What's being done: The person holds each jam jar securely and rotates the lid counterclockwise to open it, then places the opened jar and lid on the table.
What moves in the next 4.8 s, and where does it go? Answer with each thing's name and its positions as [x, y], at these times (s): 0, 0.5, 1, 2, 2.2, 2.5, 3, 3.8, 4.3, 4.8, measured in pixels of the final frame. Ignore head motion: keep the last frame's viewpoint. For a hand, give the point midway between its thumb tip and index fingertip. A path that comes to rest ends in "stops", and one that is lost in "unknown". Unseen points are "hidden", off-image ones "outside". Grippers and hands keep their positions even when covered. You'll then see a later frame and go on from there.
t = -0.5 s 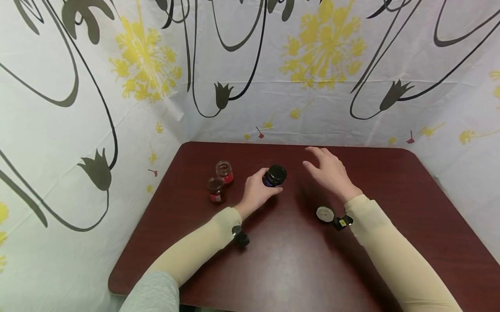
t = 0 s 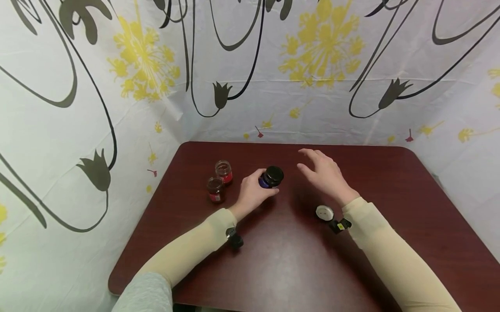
jam jar with blue label: [270, 179] [268, 181] [269, 184] [273, 187] [274, 188] [275, 190] [278, 195] [280, 198] stops
black jar lid with white inside: [274, 173] [274, 175] [277, 178] [283, 182] [284, 183] [286, 185] [288, 185] [290, 189] stops
left hand: [278, 180] [278, 182] [279, 185] [284, 188] [284, 189] [286, 191] [292, 197] [295, 203] stops
right hand: [303, 158] [297, 162] [291, 167] [285, 176] [285, 177] [285, 179] [286, 183] [289, 189] stops

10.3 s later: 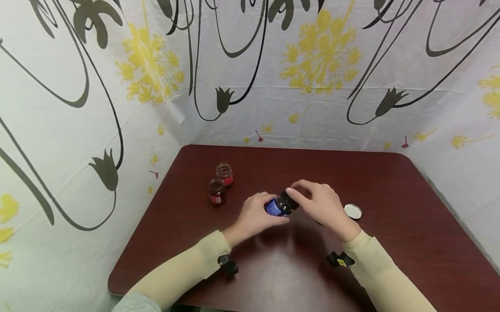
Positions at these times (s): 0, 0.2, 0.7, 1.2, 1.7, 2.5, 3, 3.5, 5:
jam jar with blue label: [277, 206] [278, 207] [278, 209] [278, 209] [278, 209] [272, 204] [267, 201] [263, 197] [253, 187]
black jar lid with white inside: [289, 200] [290, 201] [290, 204] [289, 204] [289, 204] [292, 199] [293, 201] [299, 200] [315, 193]
left hand: [289, 210] [289, 211] [290, 213] [290, 214] [290, 214] [282, 207] [276, 203] [272, 198] [261, 187]
right hand: [293, 190] [294, 193] [292, 199] [291, 200] [290, 199] [292, 198] [292, 201] [299, 200] [323, 197]

